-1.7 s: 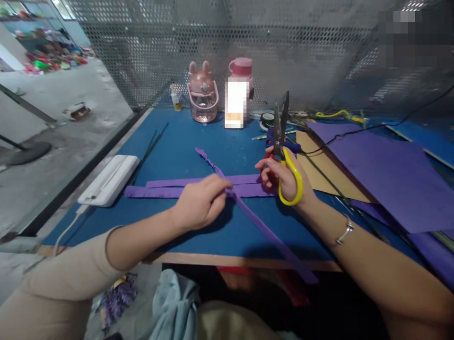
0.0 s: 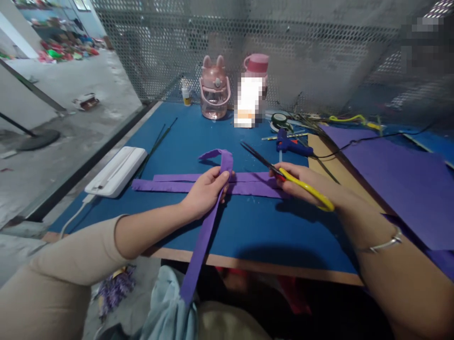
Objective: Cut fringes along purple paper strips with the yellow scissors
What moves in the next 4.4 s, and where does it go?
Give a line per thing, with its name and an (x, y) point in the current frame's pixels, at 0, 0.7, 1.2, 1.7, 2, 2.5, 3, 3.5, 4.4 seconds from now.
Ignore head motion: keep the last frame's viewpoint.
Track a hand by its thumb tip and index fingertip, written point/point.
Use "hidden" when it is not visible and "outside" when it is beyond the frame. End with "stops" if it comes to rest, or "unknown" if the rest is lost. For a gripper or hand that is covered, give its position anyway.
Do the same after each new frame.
purple paper strip: (216, 198) (214, 207) (215, 211) (214, 211) (216, 209) (217, 209) (218, 206) (218, 207) (219, 203)
scissors with yellow and red handles: (278, 172) (259, 186) (259, 188) (259, 187) (260, 184) (259, 187) (261, 183) stops
left hand: (232, 172)/(234, 176) (235, 177)/(233, 184) (236, 180)/(235, 194) (236, 180)/(234, 195) (234, 178)/(233, 187) (238, 181)/(236, 188) (236, 180)/(238, 184) (236, 183)/(237, 191) (237, 179)/(236, 189)
right hand: (276, 188)/(271, 179) (253, 217)/(252, 182) (252, 219)/(248, 186) (252, 202)/(248, 187) (252, 210)/(249, 179) (251, 210)/(249, 184) (253, 202)/(249, 182) (252, 208)/(249, 183) (252, 209)/(250, 179)

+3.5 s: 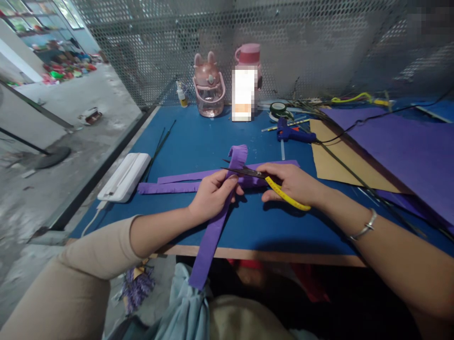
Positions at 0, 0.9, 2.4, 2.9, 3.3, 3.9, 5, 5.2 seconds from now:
purple paper strip: (226, 203) (226, 200) (227, 199) (229, 191) stops
right hand: (257, 200)/(252, 175) (258, 201)/(253, 172) (257, 197)/(253, 178) (261, 200)/(255, 171) (260, 196)/(256, 175) (260, 189)/(257, 174) (258, 189)/(256, 177) (258, 196)/(255, 174)

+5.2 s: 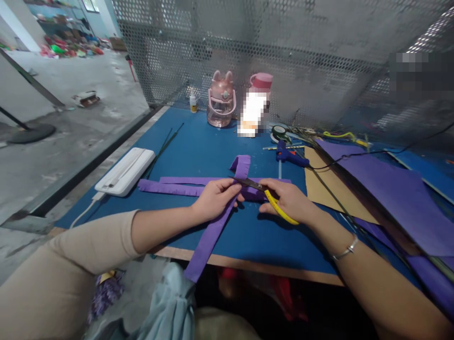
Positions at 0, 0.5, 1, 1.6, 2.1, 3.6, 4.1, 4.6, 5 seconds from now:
right hand: (256, 209)/(255, 187) (253, 210)/(252, 190) (254, 218)/(251, 186) (255, 199)/(255, 186) (255, 213)/(254, 184) (255, 206)/(253, 192) (255, 217)/(251, 184) (254, 207)/(252, 189) (254, 213)/(253, 184)

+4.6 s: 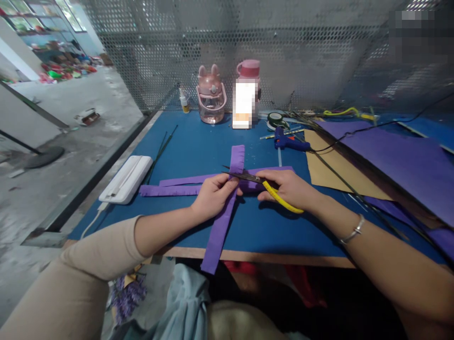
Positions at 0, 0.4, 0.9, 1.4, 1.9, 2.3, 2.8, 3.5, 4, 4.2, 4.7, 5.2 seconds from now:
right hand: (255, 198)/(251, 181) (256, 205)/(252, 176) (255, 201)/(252, 182) (257, 202)/(253, 177) (256, 202)/(254, 184) (257, 202)/(255, 184) (257, 195)/(255, 182) (256, 200)/(254, 185) (259, 208)/(253, 178) (258, 207)/(252, 181) (256, 197)/(255, 185) (261, 210)/(253, 180)

